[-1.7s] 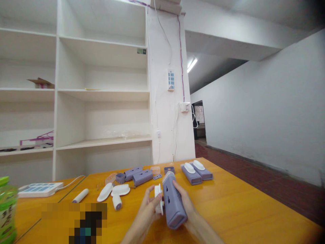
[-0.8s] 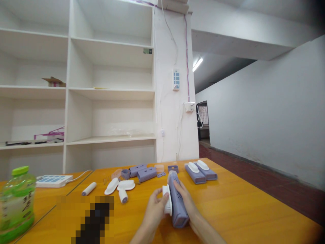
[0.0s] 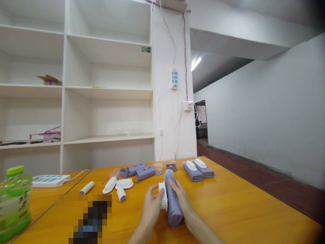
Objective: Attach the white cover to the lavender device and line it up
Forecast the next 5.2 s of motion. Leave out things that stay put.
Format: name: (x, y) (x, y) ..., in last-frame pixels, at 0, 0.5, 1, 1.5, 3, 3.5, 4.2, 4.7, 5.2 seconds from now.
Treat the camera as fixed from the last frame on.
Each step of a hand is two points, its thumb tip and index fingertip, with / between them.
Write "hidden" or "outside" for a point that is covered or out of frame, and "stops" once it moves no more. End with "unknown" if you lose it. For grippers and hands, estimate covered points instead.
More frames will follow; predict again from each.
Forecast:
lavender rectangular device: (173, 198) (173, 198) (173, 198) (172, 198) (184, 208) (175, 209) (171, 211) (174, 215) (173, 218)
white oval cover: (163, 196) (163, 196) (163, 197) (164, 196) (173, 203) (167, 197) (166, 199) (171, 207) (176, 212)
left hand: (162, 186)/(162, 186) (163, 187)/(163, 186) (163, 188)/(163, 186) (168, 186)/(163, 185) (181, 209)/(167, 181) (176, 209)/(160, 178) (175, 215)/(163, 191) (180, 228)/(169, 194) (181, 234)/(172, 191)
right hand: (170, 179)/(167, 176) (169, 179)/(167, 177) (169, 179)/(167, 177) (169, 179)/(167, 175) (172, 184)/(168, 194) unknown

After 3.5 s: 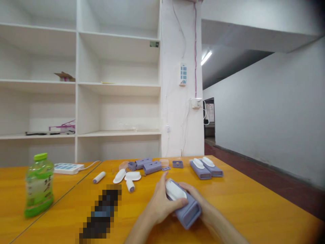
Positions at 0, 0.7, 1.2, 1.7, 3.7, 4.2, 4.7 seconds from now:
lavender rectangular device: (183, 203) (179, 204) (182, 209) (181, 212) (180, 209) stops
white oval cover: (176, 191) (175, 194) (180, 201) (185, 206) (185, 203) stops
left hand: (184, 203)/(168, 173) (184, 209)/(171, 185) (189, 221)/(177, 188) (190, 226)/(180, 186) (193, 229)/(184, 190) (193, 229)/(184, 191) (195, 226)/(184, 190)

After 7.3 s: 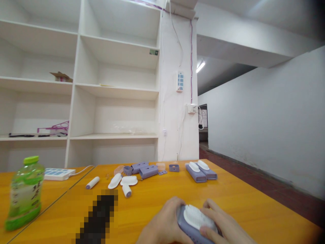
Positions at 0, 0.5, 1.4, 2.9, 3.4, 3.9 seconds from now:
lavender rectangular device: (196, 226) (189, 215) (185, 187) (186, 176) stops
white oval cover: (198, 218) (191, 205) (184, 179) (185, 170) stops
left hand: outside/(186, 207) (189, 233)/(181, 196) (171, 204)/(171, 193) (170, 204)/(171, 194) (172, 204)/(172, 193) (179, 205)/(172, 193)
right hand: (203, 228)/(198, 212) (193, 210)/(190, 206) (191, 202)/(184, 186) (192, 186)/(187, 177) (193, 189)/(187, 175) (190, 190)/(183, 182)

